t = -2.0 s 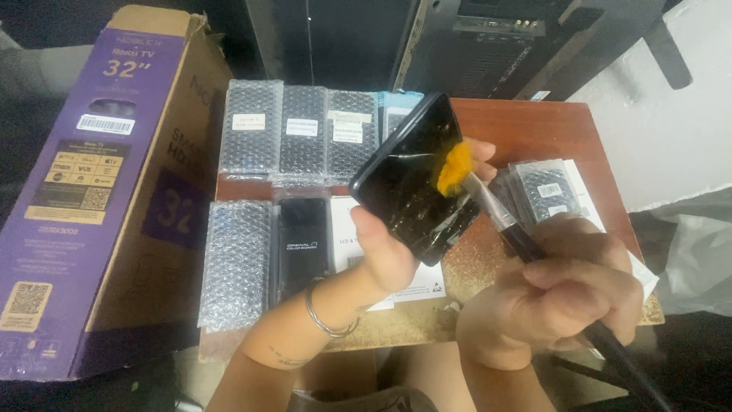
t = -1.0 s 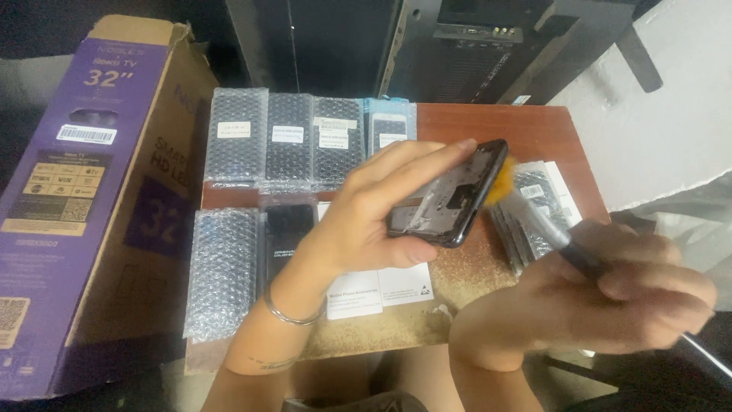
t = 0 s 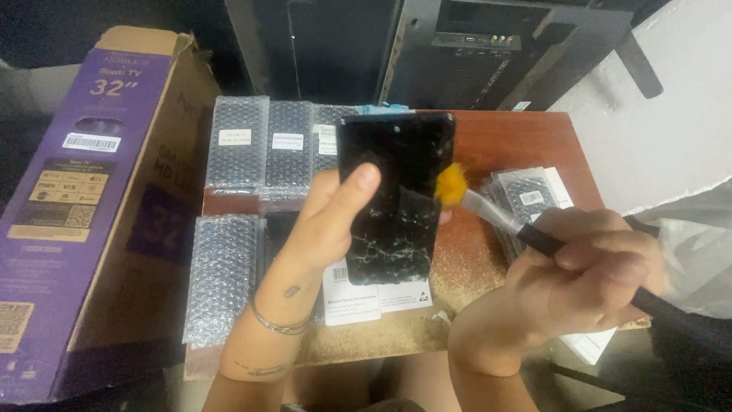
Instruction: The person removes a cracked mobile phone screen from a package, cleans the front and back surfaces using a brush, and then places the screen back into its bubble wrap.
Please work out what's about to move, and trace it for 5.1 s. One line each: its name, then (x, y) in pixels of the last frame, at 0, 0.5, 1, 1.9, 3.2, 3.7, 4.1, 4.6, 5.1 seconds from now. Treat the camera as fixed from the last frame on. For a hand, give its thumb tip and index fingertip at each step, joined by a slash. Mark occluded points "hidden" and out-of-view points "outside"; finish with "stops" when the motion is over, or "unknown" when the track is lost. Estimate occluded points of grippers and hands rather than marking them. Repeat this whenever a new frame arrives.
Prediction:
cracked black phone screen: (395, 197) (300, 149) (314, 158) (335, 164) (416, 172) (424, 175) (415, 179) (414, 184) (409, 175)
black brush with yellow bristles: (578, 261) (535, 273) (444, 302) (491, 235) (494, 294) (509, 291) (499, 292) (493, 292) (467, 311)
left hand: (375, 177)/(401, 193) (222, 121)/(329, 96) (265, 136)/(305, 86) (256, 188)/(320, 106) (358, 230)/(434, 131) (371, 235)/(445, 139) (356, 229)/(438, 139) (363, 220)/(444, 140) (346, 218)/(432, 133)
right hand: (632, 256)/(579, 268) (546, 244)/(508, 278) (448, 298)/(426, 294) (417, 230)/(473, 209) (524, 326)/(483, 305) (531, 305)/(506, 289) (520, 301)/(484, 295) (513, 317)/(486, 298) (470, 311)/(466, 281)

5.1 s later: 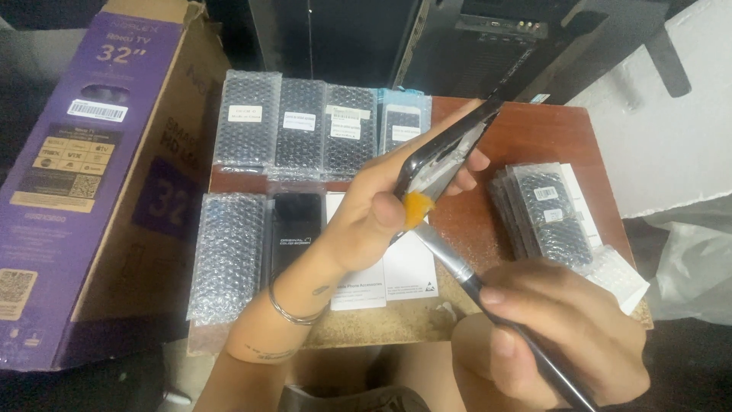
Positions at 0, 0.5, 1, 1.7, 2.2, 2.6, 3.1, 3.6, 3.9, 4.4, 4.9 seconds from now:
cracked black phone screen: (444, 162) (404, 162) (402, 162) (356, 151) (311, 136) (384, 160) (380, 152) (382, 157) (411, 166) (388, 156) (369, 158)
black brush with yellow bristles: (498, 309) (470, 318) (522, 287) (504, 309) (504, 300) (478, 315) (484, 326) (472, 326) (533, 286) (526, 290) (519, 322)
left hand: (381, 205)/(466, 120) (326, 177)/(461, 135) (328, 192)/(441, 115) (274, 211)/(385, 86) (208, 186)/(343, 82) (296, 188)/(442, 128) (300, 189)/(432, 117) (303, 195)/(440, 122) (361, 203)/(444, 108) (326, 185)/(445, 123) (279, 175)/(429, 121)
right hand: (502, 310)/(497, 278) (467, 309)/(465, 279) (509, 262)/(494, 240) (473, 278)/(461, 261) (473, 272)/(466, 253) (473, 316)/(459, 282) (489, 293)/(472, 272) (471, 306)/(459, 279) (528, 274)/(512, 253) (502, 260)/(490, 246) (503, 306)/(479, 283)

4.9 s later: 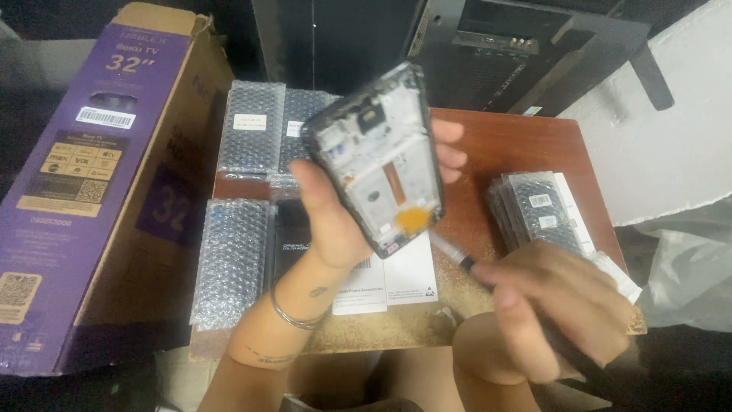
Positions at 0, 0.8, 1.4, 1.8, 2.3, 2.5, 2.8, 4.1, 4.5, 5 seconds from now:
cracked black phone screen: (380, 158) (296, 157) (323, 143) (272, 133) (332, 161) (385, 177) (421, 195) (310, 197) (344, 243) (318, 204)
black brush with yellow bristles: hidden hidden (432, 340) hidden hidden hidden hidden (502, 270) (496, 278) (496, 278)
clear bubble wrap pouch with label: (614, 275) (614, 275) (614, 275) (614, 275) (614, 275) (614, 275) (614, 275) (614, 275) (625, 331) outside
left hand: (296, 173)/(434, 125) (171, 184)/(358, 97) (299, 135)/(323, 76) (235, 183)/(312, 44) (304, 250)/(391, 85) (361, 258)/(447, 111) (394, 260)/(481, 131) (332, 260)/(322, 79) (311, 337)/(386, 141) (292, 318)/(317, 88)
right hand: (505, 294)/(482, 274) (435, 237)/(477, 214) (391, 239)/(405, 253) (463, 287)/(439, 278) (501, 315)/(462, 299) (551, 305)/(495, 296) (584, 318)/(521, 307) (474, 272)/(495, 280) (599, 293)/(634, 322) (626, 326)/(668, 343)

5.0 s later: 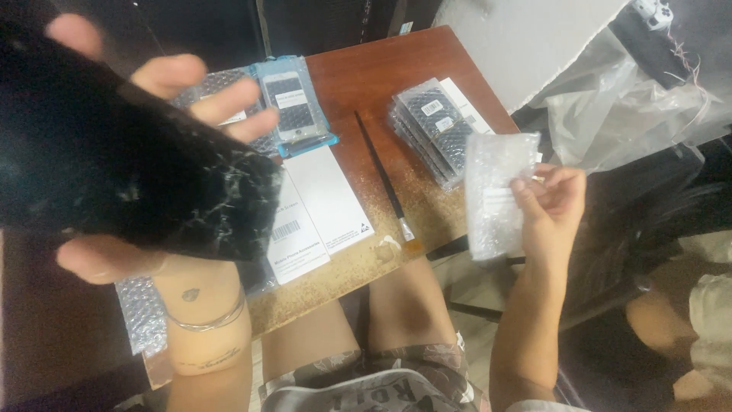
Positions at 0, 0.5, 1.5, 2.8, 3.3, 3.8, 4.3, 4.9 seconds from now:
cracked black phone screen: (120, 160) (262, 183) (283, 202) (379, 213) (343, 210) (371, 211) (311, 201) (364, 199)
clear bubble wrap pouch with label: (499, 195) hidden (255, 269) (267, 243) (230, 252) (184, 266) (261, 247) (205, 259)
left hand: (88, 264)/(85, 46) (278, 274)/(288, 88) (359, 316)/(312, 131) (349, 307)/(385, 151) (380, 275)/(349, 143) (397, 272)/(381, 153) (343, 278)/(322, 125) (389, 264)/(370, 139)
right hand: (516, 185)/(548, 184) (377, 264)/(388, 200) (363, 283)/(383, 194) (351, 274)/(365, 204) (356, 282)/(365, 195) (368, 278)/(380, 194) (357, 290)/(367, 195) (372, 278)/(381, 188)

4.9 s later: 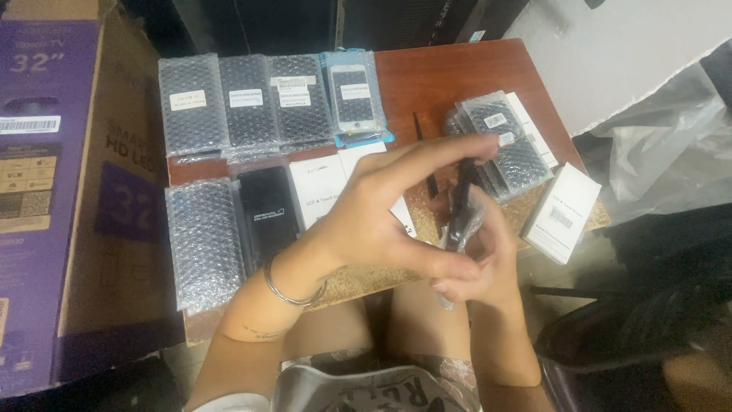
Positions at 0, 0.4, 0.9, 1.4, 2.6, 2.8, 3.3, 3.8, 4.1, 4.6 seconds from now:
cracked black phone screen: (461, 200) (423, 154) (405, 238) (393, 287) (490, 237) (488, 250) (400, 160) (397, 121) (386, 179) (357, 86)
clear bubble wrap pouch with label: (460, 235) (459, 229) (501, 207) (468, 264) (476, 245) (472, 253) (402, 168) (406, 126) (401, 175) (360, 88)
white LCD screen box: (562, 213) (562, 213) (562, 213) (562, 213) (562, 213) (562, 213) (573, 213) (569, 209) (489, 194) (472, 199)
left hand: (474, 270)/(481, 141) (453, 274)/(473, 115) (418, 227)/(430, 263) (414, 236)/(416, 323) (479, 291)/(474, 145) (459, 328)/(459, 188) (413, 190)/(400, 190) (427, 159)/(412, 134) (427, 196)/(395, 171) (386, 126)/(375, 109)
right hand: (435, 281)/(451, 192) (424, 267)/(467, 181) (466, 236)/(517, 160) (452, 299)/(455, 218) (439, 276)/(493, 178) (466, 292)/(503, 192) (560, 197)/(624, 196) (542, 249)/(637, 222) (485, 219)/(544, 182) (468, 231)/(523, 177)

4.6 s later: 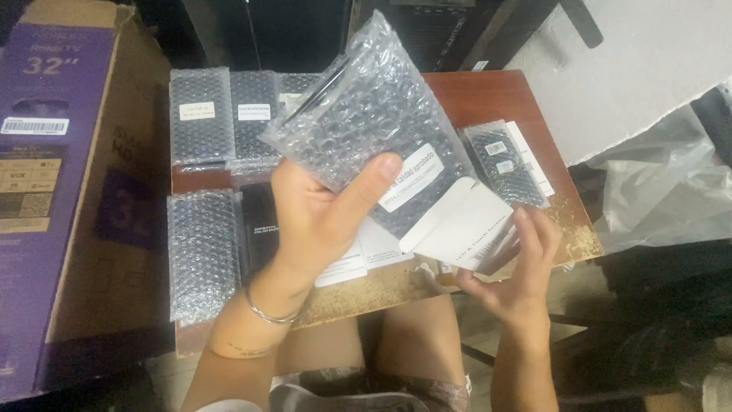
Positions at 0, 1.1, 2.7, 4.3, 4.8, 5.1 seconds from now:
black brush with yellow bristles: (457, 246) (457, 246) (457, 246) (459, 209) (459, 207) (428, 184)
white LCD screen box: (469, 232) (474, 219) (430, 173) (407, 204) stops
left hand: (391, 166)/(382, 148) (477, 227)/(489, 190) (305, 225)/(321, 208) unknown
right hand: (464, 262)/(520, 214) (437, 242)/(522, 211) (409, 223)/(454, 168) (484, 246)/(490, 248) (441, 178)/(437, 180) (395, 184)/(396, 194)

